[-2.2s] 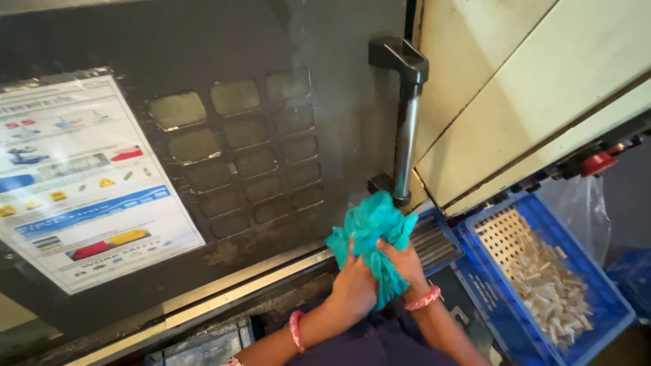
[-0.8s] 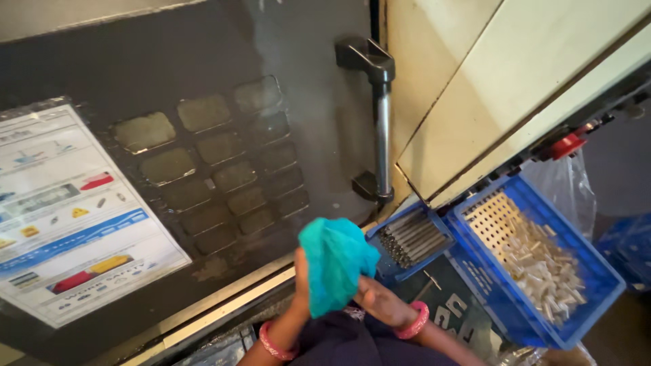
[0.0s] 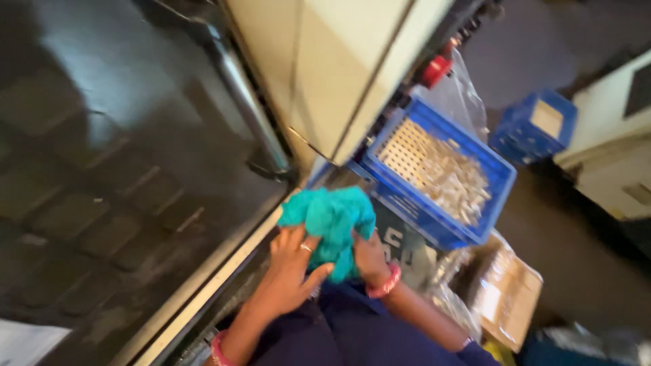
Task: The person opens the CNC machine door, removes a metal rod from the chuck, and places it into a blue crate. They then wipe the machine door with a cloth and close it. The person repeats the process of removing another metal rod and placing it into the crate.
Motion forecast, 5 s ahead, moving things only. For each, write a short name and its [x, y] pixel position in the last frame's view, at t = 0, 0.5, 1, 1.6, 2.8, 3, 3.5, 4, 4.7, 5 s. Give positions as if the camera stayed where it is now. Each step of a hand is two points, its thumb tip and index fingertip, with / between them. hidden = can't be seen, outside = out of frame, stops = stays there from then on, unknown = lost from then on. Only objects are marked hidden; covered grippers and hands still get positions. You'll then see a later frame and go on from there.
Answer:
teal cloth: [331, 226] [506, 187] [465, 203] [467, 343] stops
left hand: [332, 267]/[322, 224] [298, 230]/[292, 196] [263, 234]/[250, 202] outside outside outside outside outside outside outside
right hand: [351, 229]/[346, 213] [507, 187]/[508, 179] [444, 205]/[457, 195] [388, 179]/[381, 173] [133, 64]/[125, 25] [130, 69]/[118, 19] [127, 65]/[128, 26] [125, 63]/[129, 31] [168, 72]/[149, 35] [170, 74]/[153, 38]

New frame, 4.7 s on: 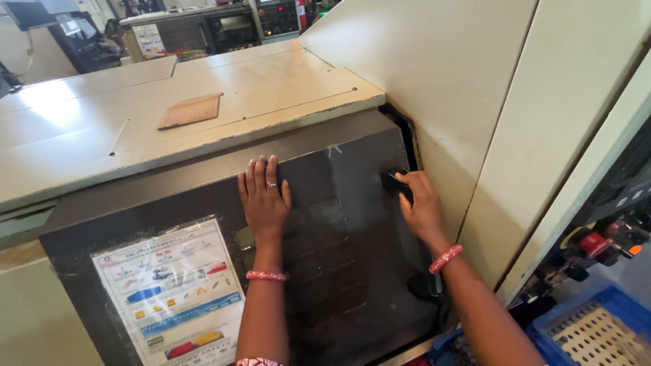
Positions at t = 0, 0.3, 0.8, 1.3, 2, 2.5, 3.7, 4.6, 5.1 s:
dark grey sliding machine door with handle: [254, 249] [254, 249] [254, 249] [254, 249] [254, 249] [254, 249] [254, 249] [257, 227] [265, 227]

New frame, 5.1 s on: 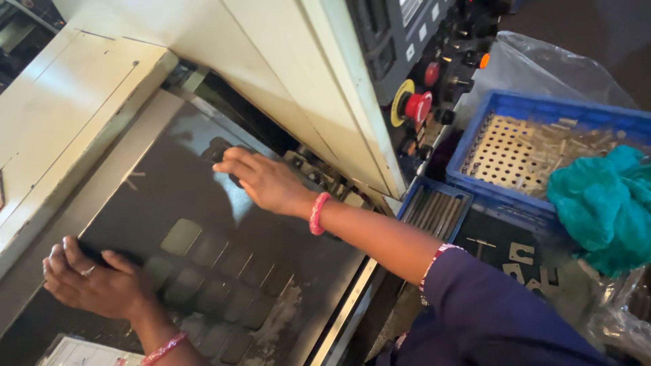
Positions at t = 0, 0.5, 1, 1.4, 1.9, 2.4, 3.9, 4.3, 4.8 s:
dark grey sliding machine door with handle: [158, 277] [161, 276] [165, 277] [163, 270] [168, 281] [159, 304] outside outside outside
left hand: [101, 252]/[70, 243] [103, 254]/[73, 245] [114, 252]/[76, 245] [310, 211]/[294, 184] [323, 206]/[317, 198] [304, 231]/[296, 233] outside outside [246, 312]/[207, 323]
right hand: [242, 181]/[220, 167] [243, 181]/[221, 170] [248, 182]/[225, 171] [255, 179]/[230, 165] [266, 205]/[240, 185] [430, 147]/[432, 143] [426, 145]/[444, 123] [411, 147]/[422, 140] [431, 148]/[430, 142]

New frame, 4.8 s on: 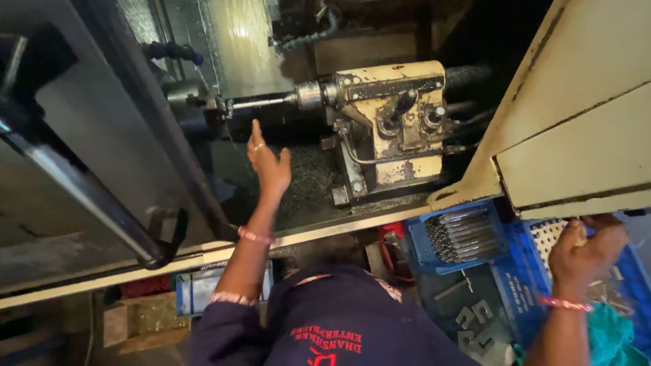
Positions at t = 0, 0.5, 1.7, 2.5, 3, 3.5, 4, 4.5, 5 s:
shiny machined metal rod: [259, 102] [249, 105] [285, 178] [367, 237] [458, 282] [487, 289] [474, 291] [458, 294] [458, 294]
grey metal rod with cross clamp: [453, 289] [453, 289] [453, 289] [453, 289] [467, 298] [507, 316] [449, 244] [296, 135] [265, 115]
small metal clamp with pins: [230, 108] [230, 108] [286, 170] [372, 230] [463, 278] [497, 280] [486, 281] [473, 282] [473, 282]
left hand: [283, 150]/[250, 121] [298, 128]/[270, 103] [296, 178]/[294, 176] [383, 239]/[381, 236] [468, 288]/[464, 284] [487, 313]/[490, 302] [457, 265]/[458, 259] [319, 146]/[316, 141] [291, 112]/[285, 111]
right hand: [576, 232]/[583, 228] [573, 240]/[579, 235] [561, 239]/[566, 232] [483, 291]/[492, 282] [470, 295]/[487, 285] [510, 312]/[532, 306] [503, 263]/[522, 254] [580, 231]/[584, 230] [573, 239]/[576, 243]

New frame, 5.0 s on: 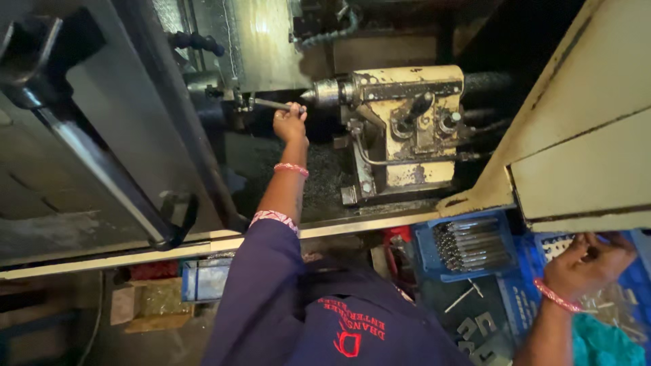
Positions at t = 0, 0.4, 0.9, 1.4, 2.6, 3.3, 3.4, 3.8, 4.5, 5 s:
dark grey sliding machine door with handle: [92, 147] [92, 147] [92, 147] [92, 147] [92, 147] [92, 147] [92, 147] [92, 147] [264, 176] [321, 181]
left hand: [297, 102]/[292, 101] [289, 98]/[282, 97] [290, 96]/[284, 96] [290, 95]/[284, 95] [284, 98]/[284, 96] [123, 201]/[117, 190] [98, 219]/[101, 211] [132, 217]/[133, 230] [263, 210]/[252, 200] [329, 221]/[319, 198]
right hand: [581, 247]/[583, 251] [579, 248]/[584, 250] [580, 248]/[582, 250] [580, 248]/[582, 250] [590, 245]/[592, 253] [594, 256]/[594, 258] [589, 251]/[589, 256] [586, 248]/[589, 251] [507, 270]/[511, 260] [466, 298]/[486, 291]

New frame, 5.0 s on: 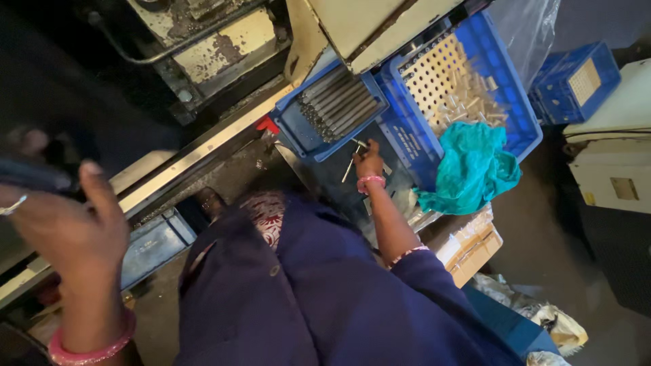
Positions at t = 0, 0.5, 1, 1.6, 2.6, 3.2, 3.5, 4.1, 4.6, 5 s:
dark grey sliding machine door with handle: [61, 127] [73, 111] [103, 59] [144, 75] [144, 75] hidden hidden hidden hidden hidden
shiny machined metal rod: [350, 166] [348, 175] [339, 166] [322, 170] [446, 54] [427, 56] hidden hidden hidden hidden
left hand: [85, 189]/[6, 180] [181, 111]/[62, 82] [302, 146]/[311, 96] [318, 179]/[310, 170] [360, 172]/[359, 167] [438, 121]/[438, 116] [442, 107]/[445, 99] [432, 90]/[435, 88] [425, 66]/[423, 65] [424, 69]/[424, 67]
right hand: [354, 155]/[370, 140] [350, 167]/[369, 143] [334, 161]/[339, 157] [337, 169]/[337, 166] [450, 57]/[454, 53] [434, 60]/[437, 56] [428, 73]/[424, 63] [445, 110]/[444, 104] [438, 101]/[432, 102] [444, 77]/[452, 74]

